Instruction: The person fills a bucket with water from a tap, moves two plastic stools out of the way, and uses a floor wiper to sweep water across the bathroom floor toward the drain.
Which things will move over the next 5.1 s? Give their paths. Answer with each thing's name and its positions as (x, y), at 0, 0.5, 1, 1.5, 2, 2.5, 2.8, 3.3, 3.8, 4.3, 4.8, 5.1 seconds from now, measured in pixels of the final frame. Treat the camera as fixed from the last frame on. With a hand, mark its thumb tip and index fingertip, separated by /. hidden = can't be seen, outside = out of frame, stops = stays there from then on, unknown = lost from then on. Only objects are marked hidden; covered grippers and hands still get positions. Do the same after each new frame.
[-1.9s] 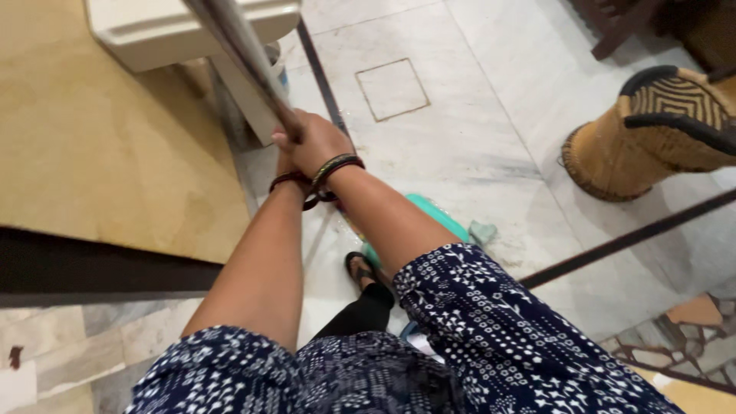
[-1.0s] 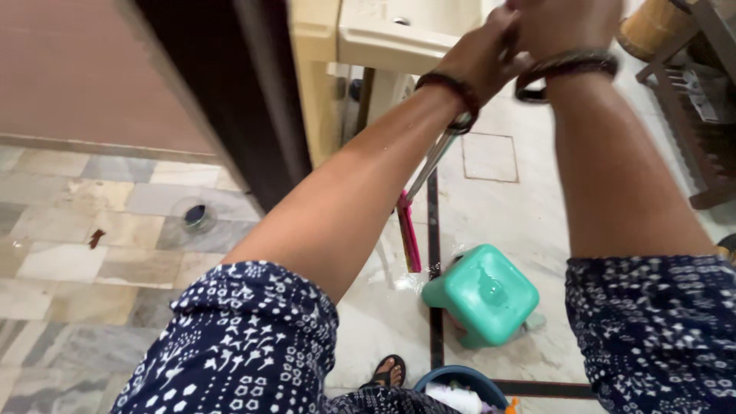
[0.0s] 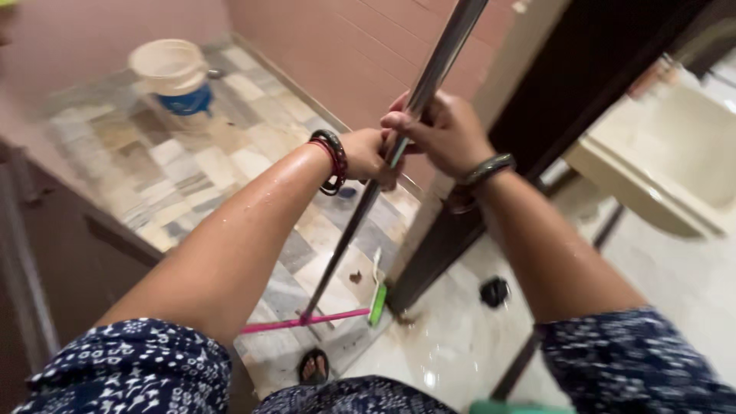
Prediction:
floor wiper with steel handle and pink blade: (368, 201) (247, 66) (208, 8) outside outside outside outside outside outside outside outside outside
white plastic bucket with blue label: (175, 80) (175, 80) (175, 80) (175, 80) (175, 80) (175, 80) (175, 80) (175, 80) (175, 72) (186, 84) (243, 66) (274, 80)
left hand: (392, 184)/(389, 178) (248, 96)/(260, 101) (216, 73)/(221, 73) outside outside outside outside outside outside outside outside outside
right hand: (394, 118)/(393, 111) (211, 92)/(239, 87) outside/(169, 15) outside outside outside outside outside (127, 62)/(138, 61) (175, 94)/(176, 96) (221, 81)/(220, 81) (247, 94)/(249, 96)

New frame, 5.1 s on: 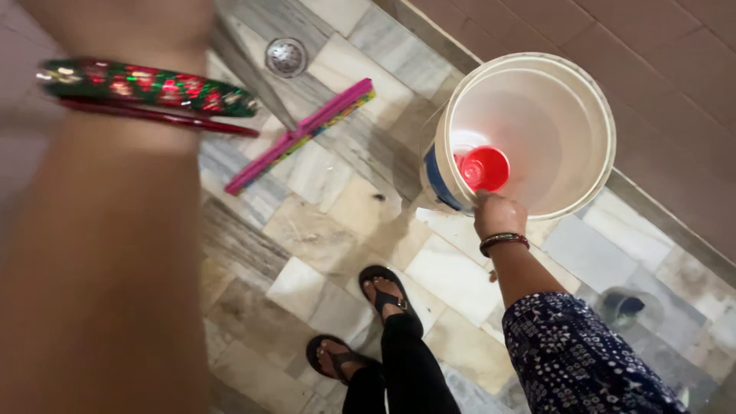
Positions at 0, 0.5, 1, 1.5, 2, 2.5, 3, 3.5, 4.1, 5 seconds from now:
floor wiper with steel handle and pink blade: (270, 101) outside hidden hidden hidden outside outside outside outside (290, 253)
left hand: outside/(158, 24) outside outside unknown
right hand: (480, 210)/(477, 207) (311, 7)/outside unknown

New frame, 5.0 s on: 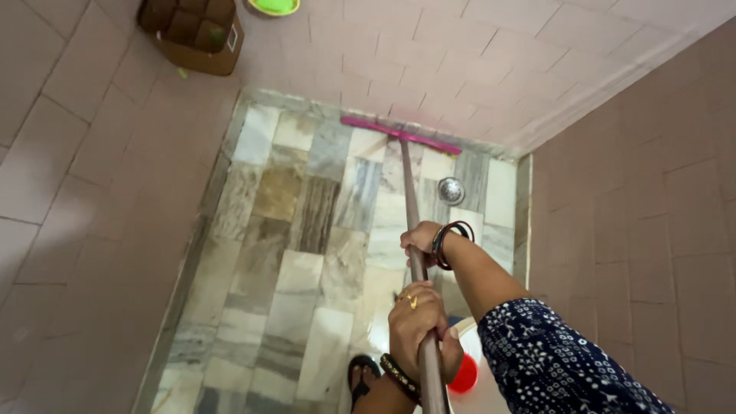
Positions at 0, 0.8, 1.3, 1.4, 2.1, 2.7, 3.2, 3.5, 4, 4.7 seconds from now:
floor wiper with steel handle and pink blade: (416, 262) outside outside outside (509, 325) (461, 377) outside outside outside (403, 299)
white plastic bucket with blue label: (474, 368) (474, 368) (474, 368) (474, 368) (474, 368) (474, 368) (474, 368) (474, 368) (474, 368) (492, 373)
left hand: (444, 333)/(433, 334) outside outside outside (562, 400)/(563, 403) outside outside outside outside (424, 207)/(416, 207)
right hand: (401, 245)/(404, 250) outside outside outside (477, 284)/(480, 285) (437, 320)/(440, 330) outside outside (397, 396)/(390, 387) (452, 382)/(434, 378)

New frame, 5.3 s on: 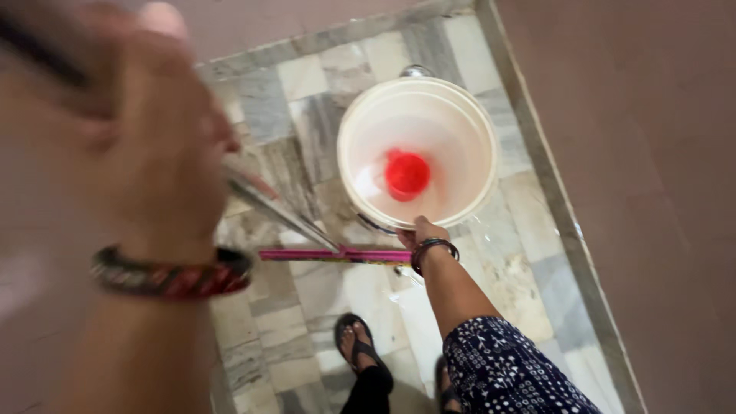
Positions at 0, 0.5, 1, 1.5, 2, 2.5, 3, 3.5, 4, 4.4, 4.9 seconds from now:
floor wiper with steel handle and pink blade: (265, 198) (29, 293) (71, 283) (397, 297) (488, 312) outside outside outside outside outside outside
white plastic bucket with blue label: (416, 155) (226, 135) (194, 162) stops
left hand: (155, 55)/(177, 63) outside outside outside outside outside outside outside outside outside outside
right hand: (416, 216)/(410, 221) (263, 186)/(262, 191) (272, 211)/(291, 202) (384, 204)/(363, 208) (442, 248)/(457, 223) (426, 387)/(427, 384) outside outside outside outside outside

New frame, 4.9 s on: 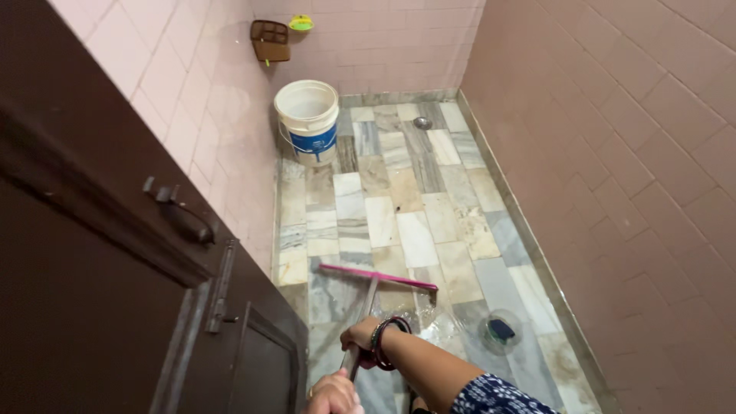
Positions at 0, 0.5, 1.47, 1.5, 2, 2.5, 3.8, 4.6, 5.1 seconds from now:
floor wiper with steel handle and pink blade: (362, 322) (417, 266) (430, 214) (429, 214) (422, 258) (373, 393) (471, 206) (524, 195) (520, 159)
left hand: (353, 374)/(345, 395) (415, 285)/(406, 295) (435, 213)/(430, 221) (436, 213)/(430, 220) (415, 287)/(412, 298) outside (425, 217)/(429, 226) (508, 205)/(511, 213) (495, 172)/(496, 181)
right hand: (344, 340)/(350, 345) (409, 263)/(414, 269) (421, 216)/(432, 216) (421, 217)/(429, 220) (419, 280)/(423, 286) (368, 368)/(372, 378) (488, 217)/(475, 210) (614, 162)/(604, 184) (588, 116)/(587, 137)

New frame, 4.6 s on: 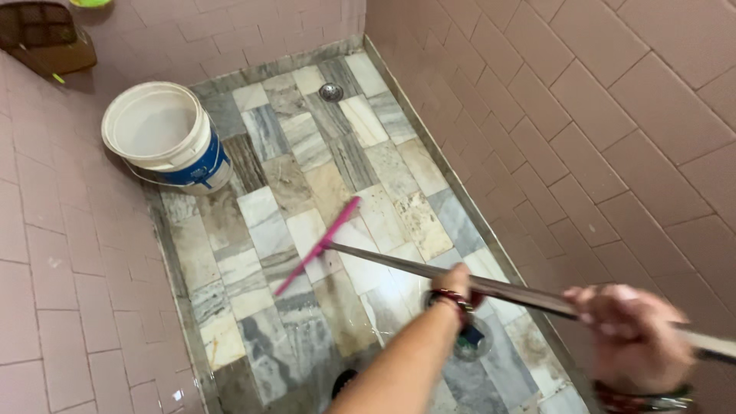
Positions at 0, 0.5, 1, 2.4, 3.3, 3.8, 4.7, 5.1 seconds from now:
floor wiper with steel handle and pink blade: (489, 287) (475, 240) (572, 316) outside outside outside outside outside
left hand: (463, 265)/(468, 274) (438, 221)/(442, 233) (547, 293)/(551, 303) outside outside outside outside outside
right hand: (637, 303)/(625, 339) (595, 240)/(596, 276) outside outside outside outside outside outside

